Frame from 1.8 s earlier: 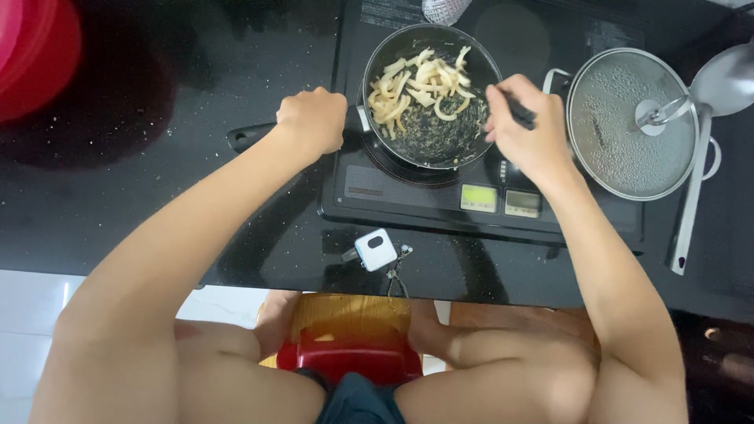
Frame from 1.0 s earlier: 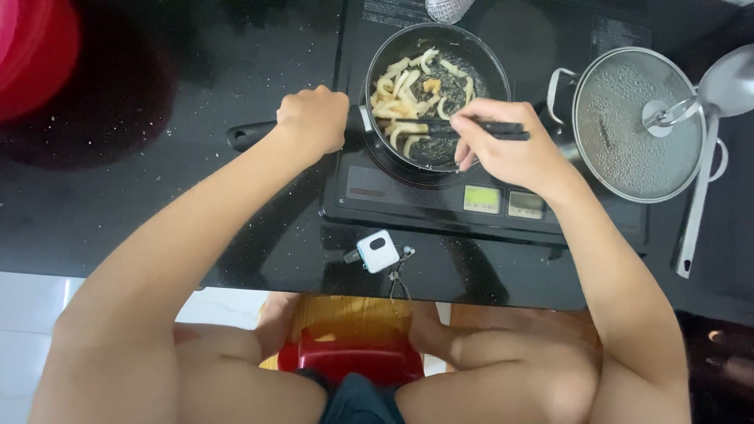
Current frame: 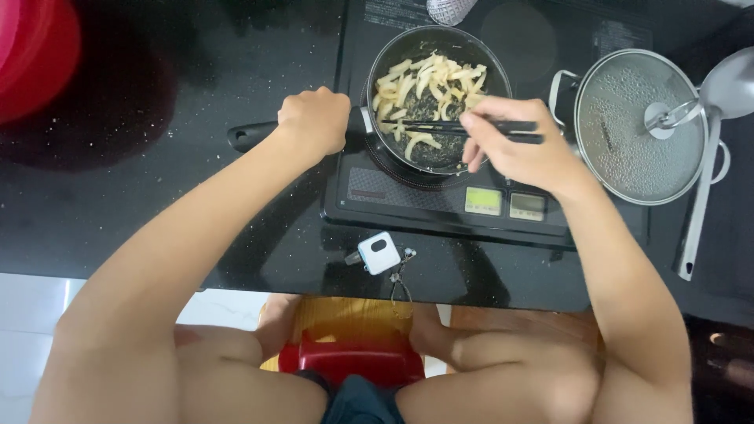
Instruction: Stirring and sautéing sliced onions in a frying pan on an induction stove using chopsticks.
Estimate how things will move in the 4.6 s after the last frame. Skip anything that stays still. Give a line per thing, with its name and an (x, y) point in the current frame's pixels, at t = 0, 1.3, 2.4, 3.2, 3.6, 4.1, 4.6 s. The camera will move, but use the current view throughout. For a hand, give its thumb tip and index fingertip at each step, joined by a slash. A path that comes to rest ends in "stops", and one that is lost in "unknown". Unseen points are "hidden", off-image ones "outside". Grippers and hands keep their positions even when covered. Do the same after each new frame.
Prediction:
black chopsticks: (462, 127) (508, 108) (471, 135) stops
sliced onions: (429, 90) (426, 88) (411, 97) stops
right hand: (467, 122)/(457, 145) (496, 104)/(494, 114) (465, 128)/(457, 143) stops

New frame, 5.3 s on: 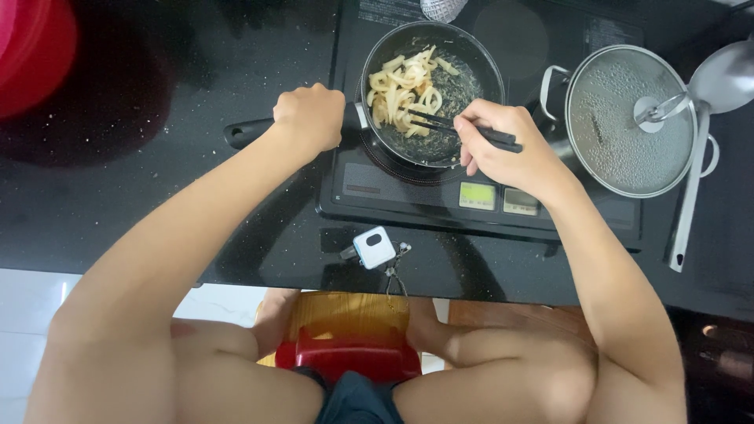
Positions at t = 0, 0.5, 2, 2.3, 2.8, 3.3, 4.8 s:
black chopsticks: (465, 131) (466, 131) (466, 132) (466, 131) (466, 132) (466, 132) (449, 145)
right hand: (460, 124)/(452, 140) (460, 124)/(453, 140) (461, 123)/(453, 139) (461, 123)/(453, 139) (461, 123)/(453, 139) (461, 122)/(453, 139) (440, 144)/(447, 159)

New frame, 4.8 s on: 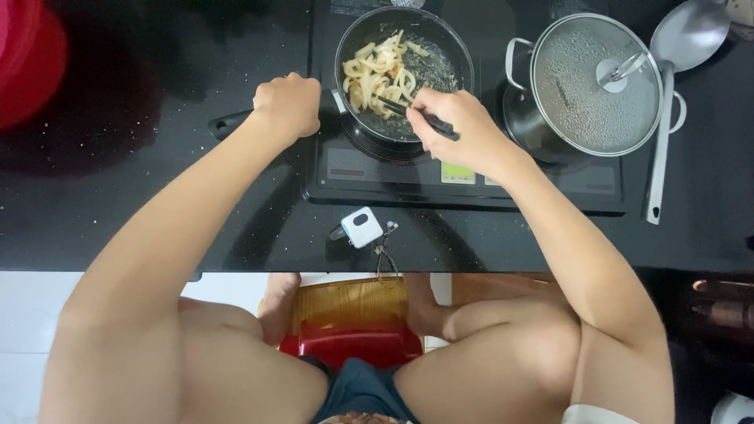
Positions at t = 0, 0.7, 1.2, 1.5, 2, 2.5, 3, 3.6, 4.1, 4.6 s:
black chopsticks: (419, 117) (419, 119) (418, 120) (415, 120) (441, 106) (448, 93) (448, 63) (463, 80) (441, 57) (425, 68)
left hand: (301, 120)/(302, 110) (319, 126)/(318, 93) (309, 128)/(321, 88) (310, 128)/(315, 101) (308, 117)/(309, 112) (306, 115)/(308, 115) (313, 124)/(313, 111) (308, 126)/(312, 113) stops
right hand: (411, 116)/(419, 131) (409, 117)/(418, 131) (411, 119)/(415, 132) (409, 121)/(415, 131) (433, 104)/(426, 123) (442, 87)/(432, 99) (440, 57)/(431, 72) (455, 71)/(457, 103) (435, 49)/(425, 66) (415, 66)/(407, 79)

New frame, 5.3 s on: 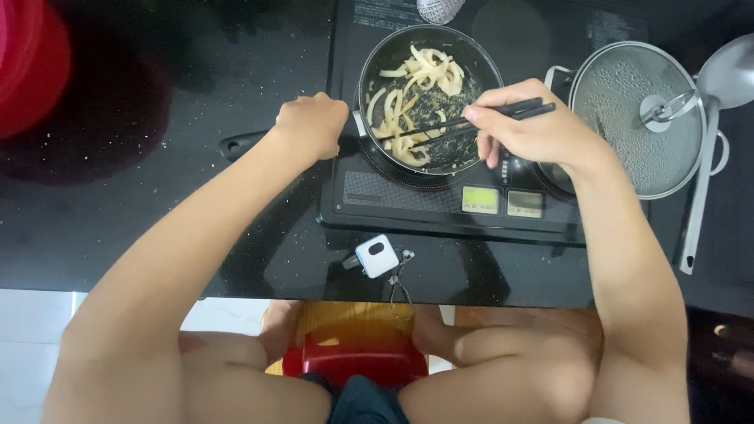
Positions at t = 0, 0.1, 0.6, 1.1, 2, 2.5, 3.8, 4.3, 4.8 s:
black chopsticks: (469, 124) (466, 118) (493, 112) (504, 128) (473, 141) (515, 88) (524, 88) (503, 121) (490, 74)
sliced onions: (415, 100) (414, 100) (422, 96) (422, 98) (418, 101) (423, 94) (428, 94) (402, 108) (401, 102)
right hand: (466, 113)/(465, 141) (467, 107)/(462, 133) (486, 113)/(478, 127) (502, 125)/(491, 142) (480, 137)/(466, 156) (504, 75)/(491, 97) (516, 80)/(503, 97) (491, 111)/(488, 142) (482, 73)/(470, 85)

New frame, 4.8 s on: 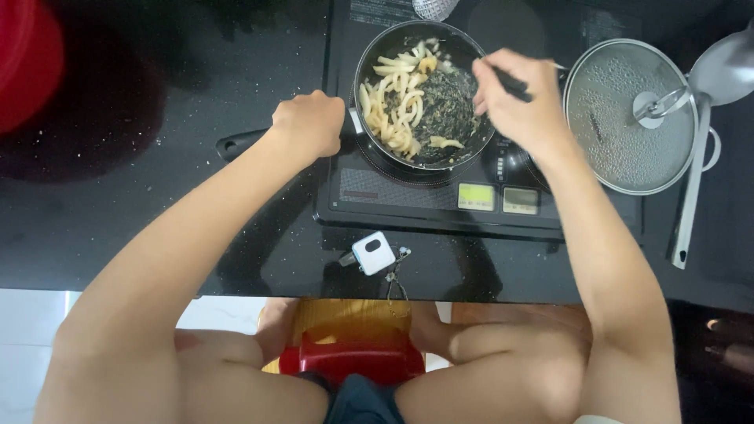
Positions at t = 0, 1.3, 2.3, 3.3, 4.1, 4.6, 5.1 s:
black chopsticks: (485, 69) (497, 94) (524, 86) (480, 95) (444, 119) (483, 83) (482, 114)
sliced onions: (397, 98) (413, 91) (416, 97) (405, 104) (406, 104) (413, 98) (407, 110)
right hand: (478, 68)/(466, 80) (488, 91)/(480, 103) (512, 82)/(500, 97) (470, 85)/(466, 109) (452, 114)/(438, 126) (478, 72)/(467, 87) (480, 104)/(479, 135)

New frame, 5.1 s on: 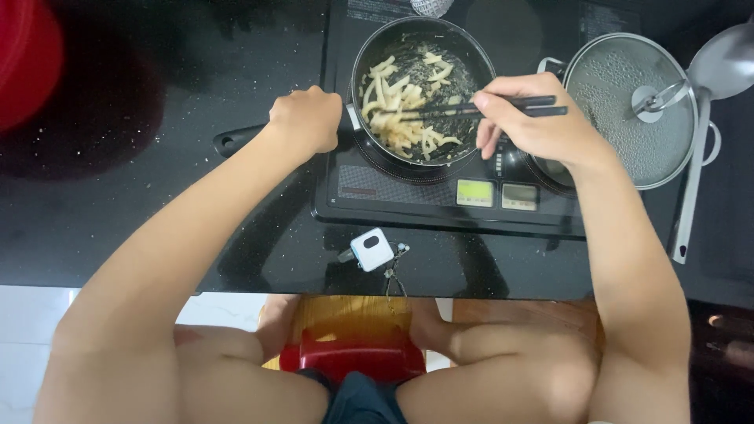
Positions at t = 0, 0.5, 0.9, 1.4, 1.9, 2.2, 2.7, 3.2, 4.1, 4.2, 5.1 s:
black chopsticks: (478, 110) (505, 92) (493, 111) (468, 113) (481, 79) (467, 90) (464, 92) (463, 95) stops
sliced onions: (403, 106) (405, 108) (404, 107) (402, 106) (411, 88) stops
right hand: (476, 99)/(475, 130) (500, 79)/(491, 105) (488, 102)/(487, 133) (460, 105)/(458, 129) (482, 72)/(468, 84) (462, 84)/(456, 101) (459, 90)/(454, 109) (459, 93)/(455, 113) stops

